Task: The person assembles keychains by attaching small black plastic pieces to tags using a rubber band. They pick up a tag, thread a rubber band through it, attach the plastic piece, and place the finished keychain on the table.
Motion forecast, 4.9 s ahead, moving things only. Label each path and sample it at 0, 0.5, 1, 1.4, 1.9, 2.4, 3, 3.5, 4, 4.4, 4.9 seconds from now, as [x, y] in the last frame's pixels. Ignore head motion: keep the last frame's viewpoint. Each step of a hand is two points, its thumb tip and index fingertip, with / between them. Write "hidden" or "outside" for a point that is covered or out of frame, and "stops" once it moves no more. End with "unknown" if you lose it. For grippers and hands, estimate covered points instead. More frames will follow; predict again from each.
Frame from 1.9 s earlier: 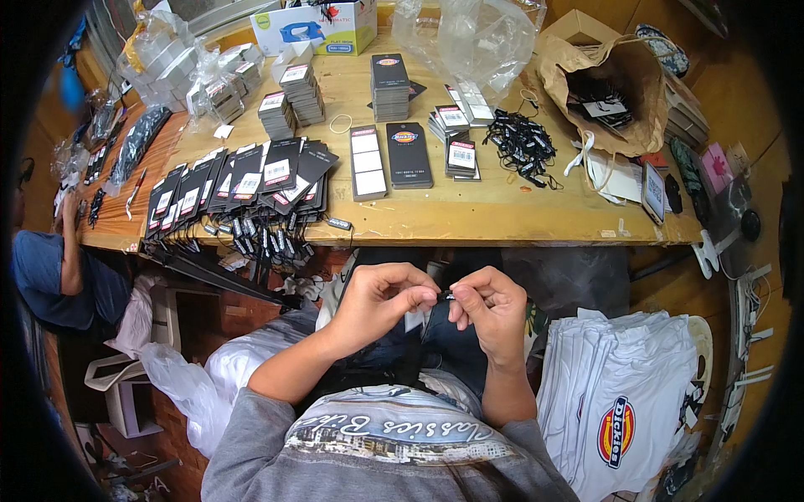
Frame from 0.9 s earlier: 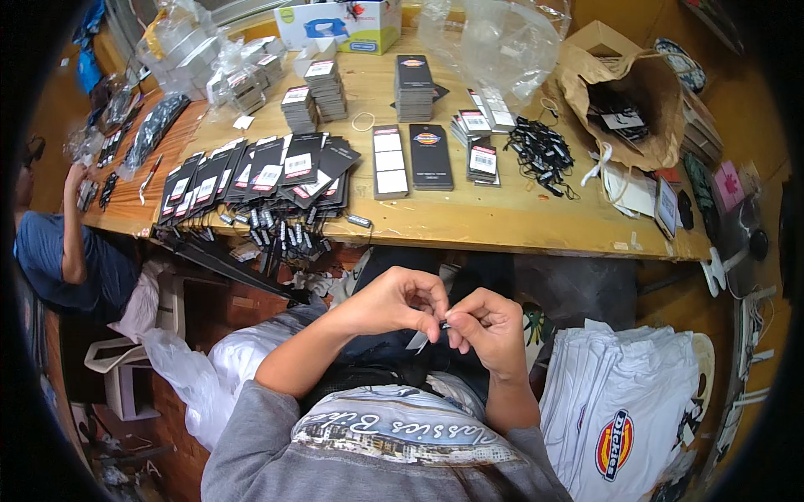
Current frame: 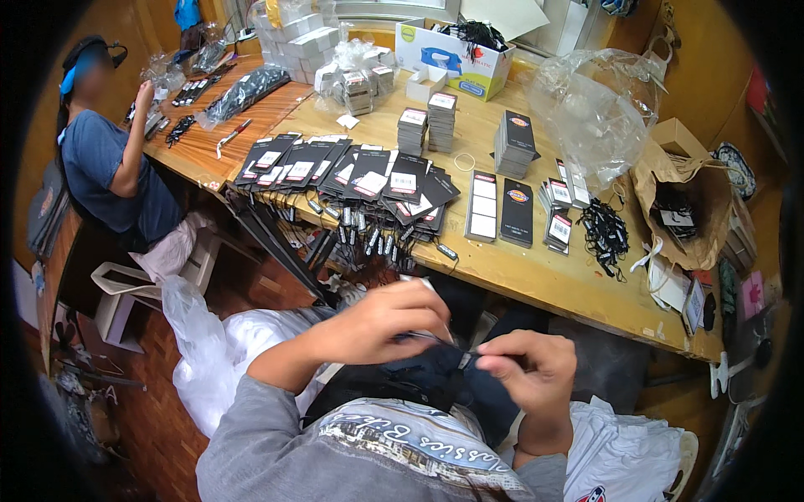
black and white tag set with cord: [437, 320] [289, 148] [304, 153] stops
long white-paneled tag: [482, 205] [482, 205] [482, 205] [482, 207] [488, 183] [501, 195] [514, 234] [486, 257] [501, 289] [498, 313] [497, 322]
black Dickies tag: [516, 210] [516, 210] [516, 210] [513, 212] [513, 204] [534, 188] [531, 194] [514, 222] [522, 262] [527, 290] [527, 302]
small barcode tag: [559, 230] [559, 230] [559, 230] [559, 230] [559, 230] [559, 230] [559, 230] [559, 221] [541, 252] [541, 282] [539, 295]
black cord with plastic seal: hidden hidden hidden hidden hidden hidden hidden hidden hidden [605, 271] [639, 234]
left hand: [429, 344]/[442, 331] [286, 168]/[283, 145] [284, 180]/[311, 163] [482, 216]/[482, 167] [487, 176]/[490, 143] [502, 161]/[495, 148] [536, 177]/[531, 166] [522, 201]/[524, 193] [530, 237]/[533, 218] [536, 272]/[541, 255] [536, 285]/[542, 270]
right hand: [478, 362]/[483, 349] [361, 303]/[351, 287] [520, 229]/[521, 214] [515, 222]/[519, 181] [512, 218]/[521, 170] [541, 169]/[542, 149] [554, 186]/[557, 177] [561, 220]/[572, 212] [543, 238]/[553, 235] [610, 275]/[614, 271] [645, 229]/[645, 222]

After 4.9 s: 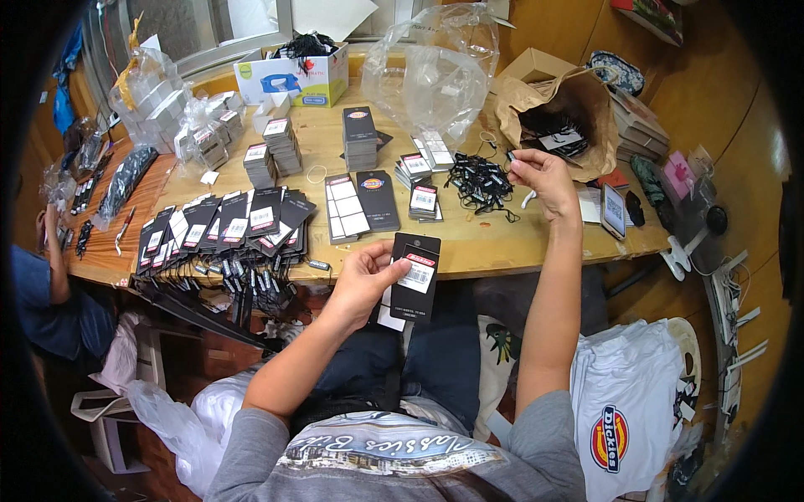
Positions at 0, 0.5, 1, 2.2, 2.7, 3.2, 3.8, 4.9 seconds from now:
long white-paneled tag: [387, 312] [409, 316] [390, 363] [367, 362] hidden hidden [403, 314] [403, 325]
black Dickies tag: [413, 281] [442, 290] [430, 344] [385, 338] [376, 318] [390, 331] [403, 321] [403, 329]
small barcode tag: [417, 271] [448, 280] [438, 336] [386, 327] [402, 321] [401, 329] [404, 331] [408, 330]
black cord with plastic seal: [509, 169] [486, 179] [454, 277] hidden hidden hidden hidden hidden
left hand: [411, 263]/[414, 246] [441, 271]/[445, 253] [431, 327]/[441, 313] [380, 320]/[383, 311] [391, 323]/[379, 305] [390, 334]/[390, 319] [388, 332]/[396, 303] [383, 333]/[391, 326]
right hand: [513, 162]/[511, 156] [485, 176]/[481, 164] [456, 266]/[462, 256] [550, 293]/[553, 284] [410, 326]/[413, 325] [411, 329]/[414, 329] [413, 326]/[425, 322] [405, 334]/[418, 329]

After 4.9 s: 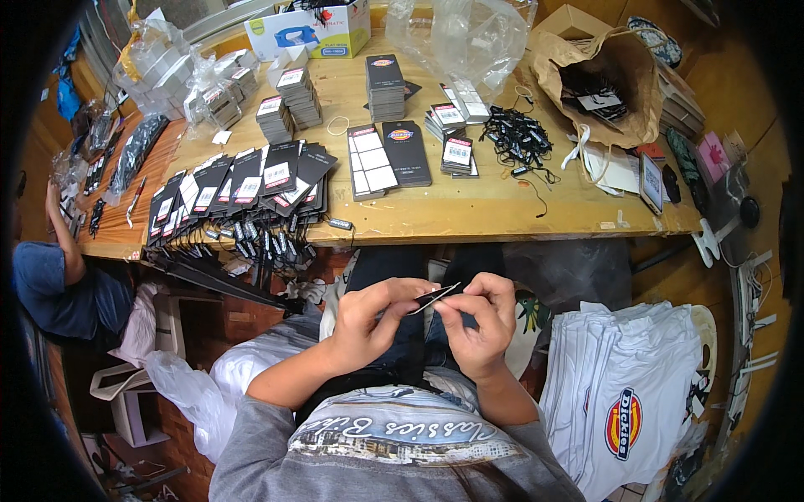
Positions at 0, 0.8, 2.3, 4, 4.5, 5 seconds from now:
long white-paneled tag: [433, 294] [410, 324] [420, 328] [208, 187] [230, 175] [230, 175]
black Dickies tag: [433, 299] [417, 312] [440, 325] [235, 181] [247, 179] [247, 179]
small barcode tag: [438, 299] [427, 296] hidden [237, 182] [245, 189] [245, 189]
left hand: [411, 301]/[420, 294] [423, 305]/[419, 298] [442, 310]/[441, 280] [214, 200]/[213, 190] [339, 152]/[339, 118] [380, 173]/[355, 128]
right hand: [435, 303]/[449, 299] [424, 305]/[434, 298] [459, 294]/[453, 295] [295, 303]/[287, 289] unknown

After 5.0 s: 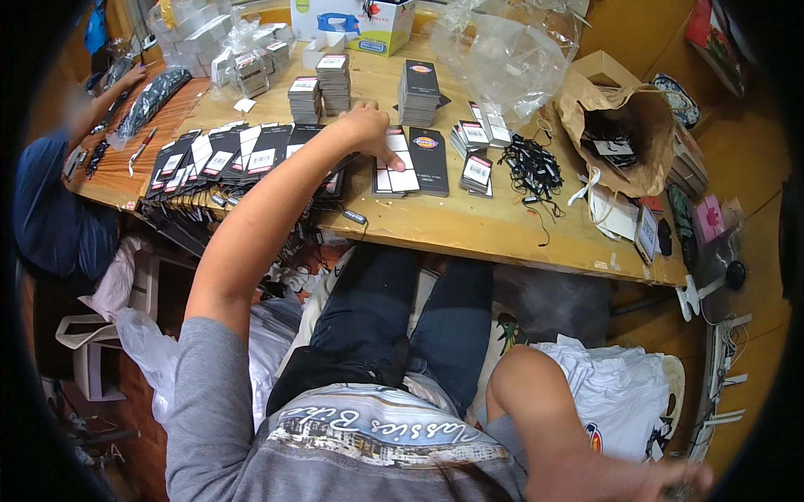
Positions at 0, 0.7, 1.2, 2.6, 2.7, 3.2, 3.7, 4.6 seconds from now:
long white-paneled tag: [400, 163] [398, 144] [401, 156] [414, 269] [412, 275] [425, 312] [443, 339] [423, 322]
black Dickies tag: [428, 159] [429, 158] [457, 123] [446, 243] [446, 248] [459, 297] [478, 342] [458, 309]
small barcode tag: [477, 171] [477, 171] [477, 171] [445, 234] [442, 241] [458, 288] [477, 341] [456, 305]
black cord with plastic seal: hidden hidden hidden hidden hidden [529, 252] [519, 312] [525, 317]
left hand: [397, 174]/[380, 126] [387, 120]/[383, 100] [390, 122]/[386, 102] [445, 222]/[444, 209] [441, 230]/[440, 219] [458, 273]/[464, 266] [484, 339]/[485, 330] [456, 293]/[448, 284]

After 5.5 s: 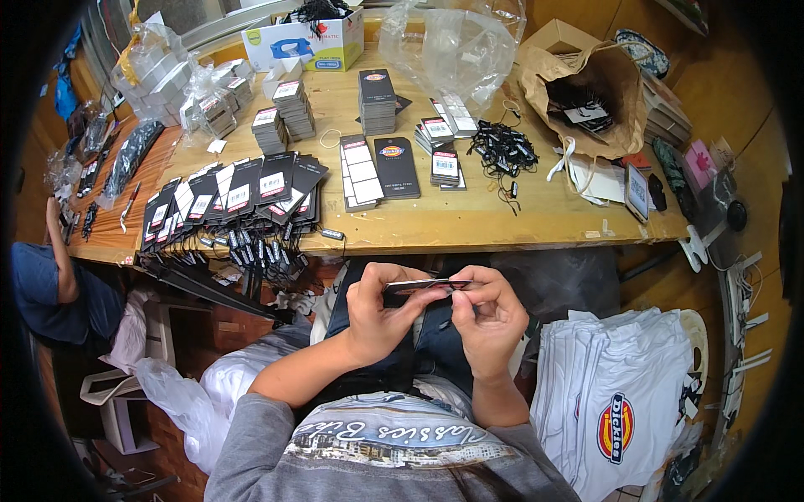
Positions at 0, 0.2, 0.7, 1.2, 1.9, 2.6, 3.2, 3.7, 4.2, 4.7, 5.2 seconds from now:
long white-paneled tag: hidden hidden [436, 275] [428, 285] [417, 301] [418, 313] [434, 304] [425, 321] [417, 338] [406, 354] [327, 311]
black Dickies tag: [425, 286] [427, 290] [439, 281] [447, 283] [429, 295] [424, 305] [449, 302] [437, 320] [425, 339] [419, 359] [337, 316]
black cord with plastic seal: hidden hidden hidden hidden hidden hidden [483, 294] [475, 289] [468, 291] [457, 304] [376, 339]
left hand: [433, 290]/[401, 278] [436, 295]/[407, 284] [423, 287]/[421, 268] [423, 292]/[433, 273] [419, 286]/[430, 280] [417, 274]/[412, 275] [419, 275]/[428, 273] [450, 297]/[452, 272] [451, 301]/[447, 272] [444, 318]/[435, 293] [328, 313]/[334, 303]
right hand: [451, 295]/[464, 297] [451, 292]/[464, 294] [458, 292]/[472, 291] [453, 288]/[466, 287] [441, 297]/[456, 291] [431, 293]/[443, 286] [482, 296]/[473, 289] [478, 285]/[469, 282] [469, 291]/[460, 292] [457, 310]/[445, 308] [381, 347]/[369, 324]

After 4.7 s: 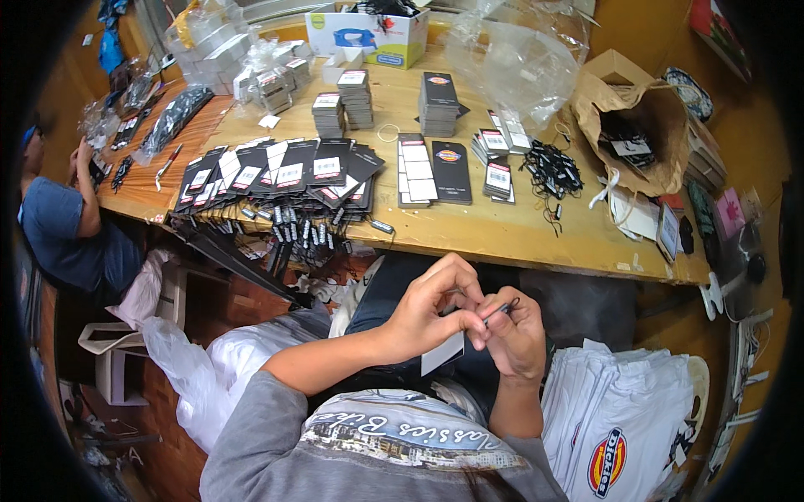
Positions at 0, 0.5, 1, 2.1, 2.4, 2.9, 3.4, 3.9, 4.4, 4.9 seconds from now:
long white-paneled tag: [441, 354] [378, 300] hidden hidden hidden hidden hidden hidden hidden hidden
black Dickies tag: [452, 360] [386, 306] [272, 174] hidden hidden hidden hidden hidden hidden hidden
black cord with plastic seal: [498, 312] [423, 335] hidden hidden hidden hidden hidden hidden hidden hidden
long white-paneled tag: [417, 168] [417, 168] [417, 168] [416, 165] [414, 166] [439, 149] [418, 200] hidden hidden hidden
black Dickies tag: [451, 171] [451, 171] [451, 171] [468, 145] [479, 145] [457, 149] [441, 179] [454, 259] [463, 289] [479, 284]
small barcode tag: [498, 177] [498, 177] [498, 177] [498, 177] [498, 177] [498, 177] [499, 179] [476, 247] [484, 279] [497, 273]
black cord with plastic seal: hidden hidden hidden hidden hidden hidden hidden hidden [569, 211] [574, 194]
left hand: [482, 324]/[478, 299] [373, 303]/[383, 293] [254, 186]/[271, 178] [416, 161]/[408, 127] [407, 157]/[400, 121] [449, 116]/[446, 118] [433, 133]/[441, 135] [467, 240]/[468, 227] [479, 269]/[483, 259] [493, 264]/[497, 255]
right hand: [498, 318]/[486, 315] [430, 342]/[424, 318] [383, 239]/[382, 223] [472, 126]/[479, 105] [483, 127]/[493, 106] [470, 119]/[475, 104] [501, 179]/[513, 165] [482, 229]/[491, 225] [564, 194]/[569, 194] [588, 189]/[582, 179]

